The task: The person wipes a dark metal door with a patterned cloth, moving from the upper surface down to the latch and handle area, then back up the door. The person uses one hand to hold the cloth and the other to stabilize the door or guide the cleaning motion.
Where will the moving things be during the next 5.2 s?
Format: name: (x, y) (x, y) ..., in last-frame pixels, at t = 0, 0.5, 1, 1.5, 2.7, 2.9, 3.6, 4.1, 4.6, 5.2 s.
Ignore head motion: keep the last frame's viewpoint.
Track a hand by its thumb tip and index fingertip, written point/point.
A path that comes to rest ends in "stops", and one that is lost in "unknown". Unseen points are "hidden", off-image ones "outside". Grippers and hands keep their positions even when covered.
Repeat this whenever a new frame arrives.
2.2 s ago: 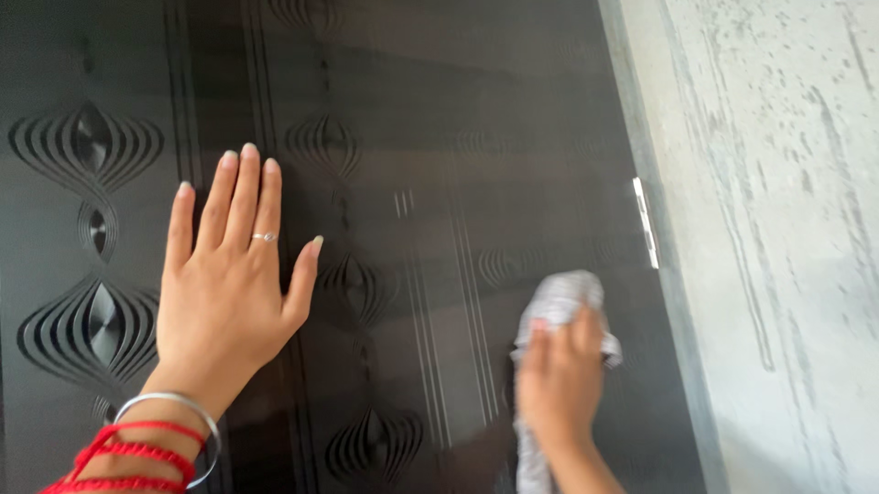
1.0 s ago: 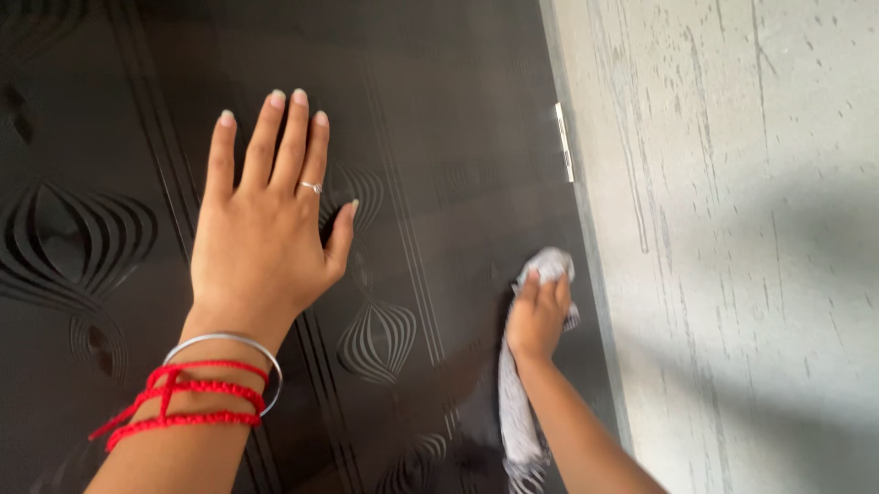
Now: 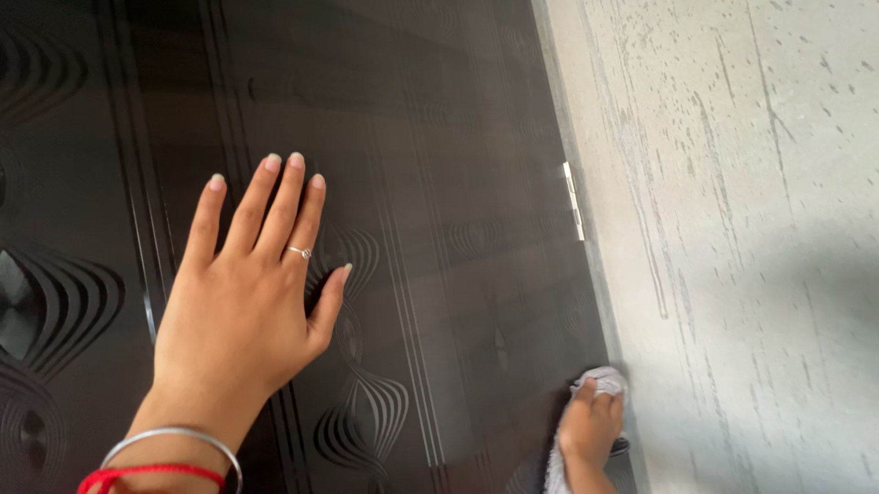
light grey cloth with black patterned border: (591, 405) (400, 282) (521, 344) (331, 420) (297, 321) (216, 357) outside outside outside outside
left hand: (343, 269)/(310, 178) (333, 269)/(308, 183) (310, 272)/(309, 191) (233, 299)/(216, 200) (31, 330)/outside (130, 407)/(95, 260) (134, 337)/(148, 234) (96, 356)/outside outside (129, 412)/(154, 324)
right hand: (588, 377)/(604, 382) (389, 283)/(405, 244) (498, 292)/(518, 264) (286, 417)/(310, 357) (278, 249)/(303, 181) (126, 324)/(167, 221) (360, 246)/(351, 221) (286, 287)/(322, 221) (294, 296)/(314, 228) (293, 308)/(303, 241)

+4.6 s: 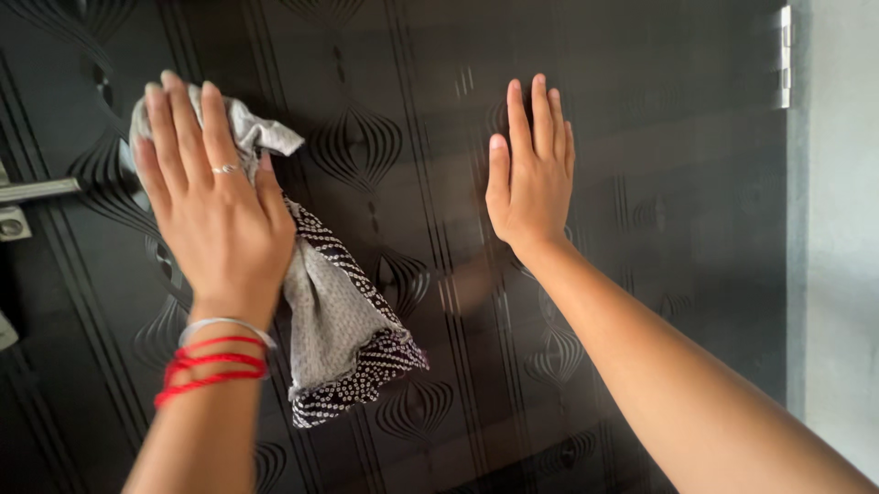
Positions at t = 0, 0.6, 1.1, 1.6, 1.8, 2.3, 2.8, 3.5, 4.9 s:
light grey cloth with black patterned border: (295, 268) (412, 273) (308, 247) (490, 321) (483, 347) (378, 361) (461, 355) (421, 323) (376, 437)
left hand: (273, 161)/(220, 85) (415, 203)/(427, 149) (301, 194)/(272, 136) (487, 292)/(460, 235) (465, 290)/(413, 251) (370, 315)/(317, 266) (472, 322)/(487, 248) (411, 259)/(389, 192) (404, 382)/(408, 315)
right hand: (499, 140)/(515, 84) (501, 148)/(508, 95) (495, 157)/(506, 102) (531, 250)/(532, 203) (548, 296)/(547, 253) (567, 315)/(570, 268) (549, 295)/(560, 243) (529, 264)/(544, 201) (532, 298)/(539, 239)

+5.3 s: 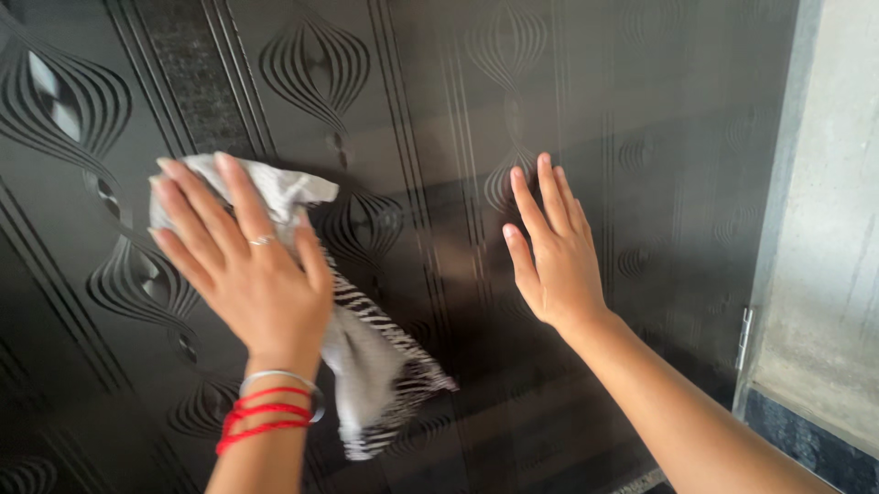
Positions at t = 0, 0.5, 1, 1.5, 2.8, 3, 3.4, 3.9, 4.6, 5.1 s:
light grey cloth with black patterned border: (316, 288) (390, 243) (407, 251) (343, 235) (585, 241) (556, 262) (351, 246) (522, 217) (524, 290) (383, 427)
left hand: (304, 217)/(224, 158) (418, 248)/(392, 179) (413, 255)/(410, 194) (305, 282)/(299, 222) (278, 262)/(219, 208) (276, 260)/(216, 206) (266, 271)/(222, 212) (266, 279)/(229, 219) (278, 290)/(241, 232) (336, 356)/(313, 291)
right hand: (507, 229)/(517, 169) (409, 369)/(401, 326) (433, 271)/(435, 253) (322, 300)/(315, 239) (560, 231)/(591, 197) (527, 249)/(563, 215) (330, 303)/(297, 252) (471, 230)/(501, 174) (491, 326)/(492, 281) (393, 466)/(364, 446)

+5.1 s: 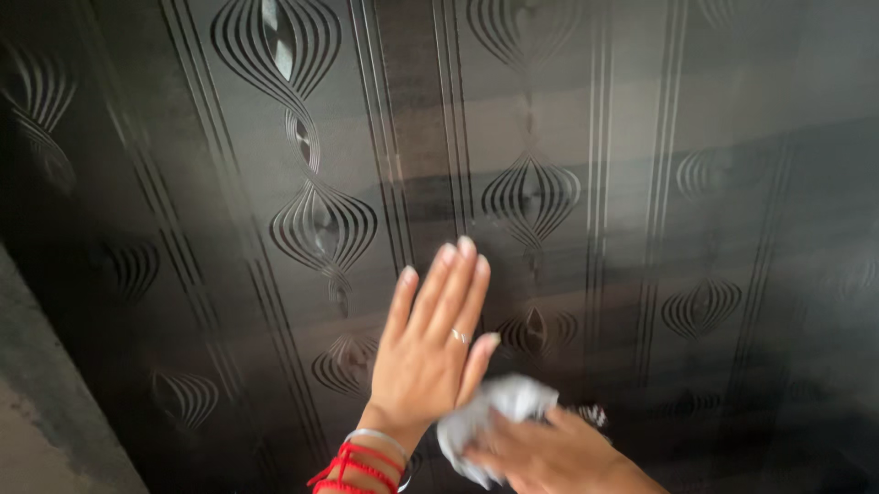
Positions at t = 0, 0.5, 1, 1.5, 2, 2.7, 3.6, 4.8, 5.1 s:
light grey cloth with black patterned border: (501, 423) (686, 271) (704, 234) (645, 252) (714, 328) (800, 222) outside (876, 466) outside
left hand: (488, 338)/(475, 264) (484, 360)/(490, 300) (483, 321)/(465, 256) (517, 251)/(497, 180) (512, 265)/(492, 195) (576, 199)/(536, 125) outside (841, 366)/outside (855, 359)/outside
right hand: (510, 467)/(480, 438) (619, 310)/(644, 266) (648, 268)/(689, 221) (603, 275)/(646, 243) (680, 300)/(741, 269) (746, 234)/(789, 197) outside outside outside

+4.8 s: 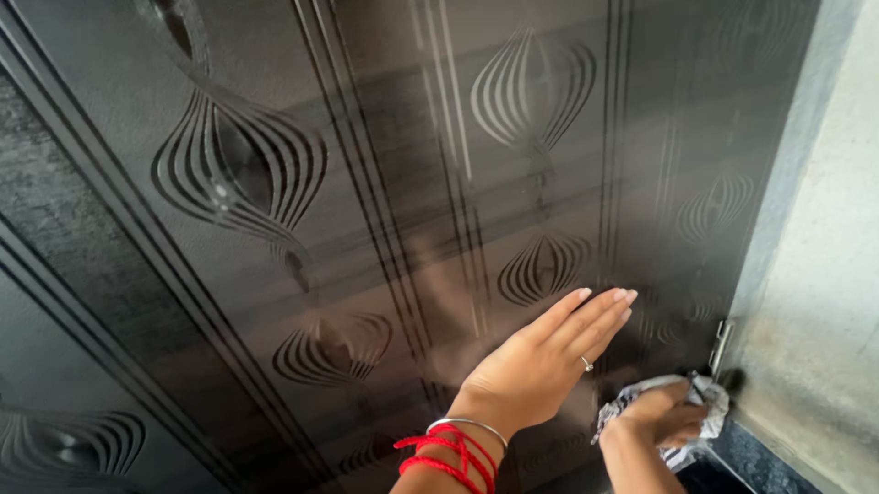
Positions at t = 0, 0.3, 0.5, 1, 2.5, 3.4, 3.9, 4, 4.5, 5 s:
light grey cloth with black patterned border: (670, 412) (706, 297) (699, 291) (602, 466) (627, 335) (597, 428) (662, 395) (664, 395) outside (530, 360)
left hand: (580, 359)/(623, 302) (586, 355)/(620, 291) (575, 357)/(609, 289) (542, 420)/(572, 365) (478, 405)/(519, 347) (437, 435)/(457, 363) (495, 435)/(518, 378) (495, 440)/(515, 384) (459, 477)/(482, 418) (332, 427)/(346, 354)
right hand: (686, 386)/(691, 408) (684, 291)/(714, 291) (672, 287)/(713, 279) (632, 437)/(618, 436) (592, 333)/(645, 316) (596, 400)/(619, 408) (661, 384)/(673, 383) (667, 380)/(674, 376) (575, 477)/(571, 471) (490, 354)/(548, 343)

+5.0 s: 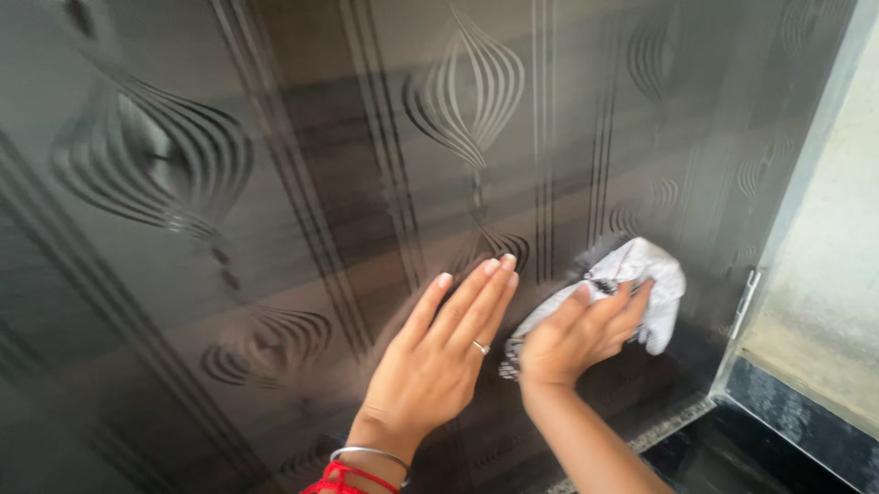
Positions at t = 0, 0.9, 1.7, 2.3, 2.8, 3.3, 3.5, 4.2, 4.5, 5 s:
light grey cloth with black patterned border: (618, 295) (474, 392) (461, 309) (344, 163) (389, 433) (332, 372) (366, 483) outside outside outside
left hand: (481, 339)/(503, 271) (363, 344)/(390, 265) (327, 318)/(289, 236) (258, 325)/(200, 233) (217, 433)/(218, 348) (217, 466)/(193, 372) (217, 478)/(211, 386) (215, 485)/(227, 412) outside/(311, 458) outside/(333, 478)
right hand: (583, 290)/(631, 281) (466, 439)/(451, 410) (426, 334)/(426, 298) (307, 184)/(330, 169) (373, 454)/(337, 460) (300, 467)/(271, 417) outside outside outside outside

